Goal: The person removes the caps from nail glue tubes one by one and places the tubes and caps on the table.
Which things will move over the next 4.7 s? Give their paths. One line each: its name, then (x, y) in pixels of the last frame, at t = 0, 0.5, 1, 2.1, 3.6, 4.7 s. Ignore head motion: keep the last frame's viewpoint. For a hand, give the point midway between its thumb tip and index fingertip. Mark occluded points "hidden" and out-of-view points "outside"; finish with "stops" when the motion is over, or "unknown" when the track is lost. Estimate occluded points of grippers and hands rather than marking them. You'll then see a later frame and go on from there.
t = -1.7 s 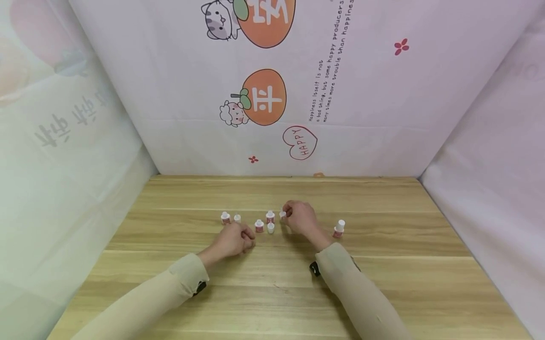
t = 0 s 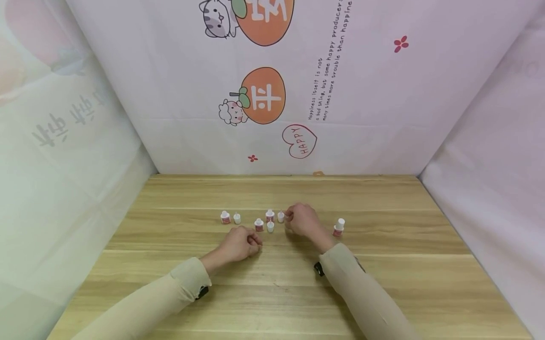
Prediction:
left hand: (265, 248) (265, 248) (267, 248) (273, 249) (279, 247) (280, 246)
right hand: (292, 221) (294, 225) (299, 230) (315, 228) (345, 221) (339, 223)

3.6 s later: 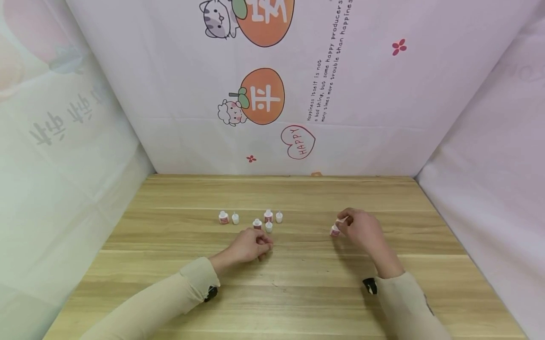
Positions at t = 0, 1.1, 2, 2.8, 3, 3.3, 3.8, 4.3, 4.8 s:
white nail glue bottle with pink label: (336, 229) (330, 229) (310, 232) (298, 234) (296, 235) (292, 236) (285, 237) (280, 238) (276, 239)
right hand: (343, 222) (337, 224) (316, 228) (303, 230) (301, 231) (297, 232) (290, 235) (285, 237) (282, 237)

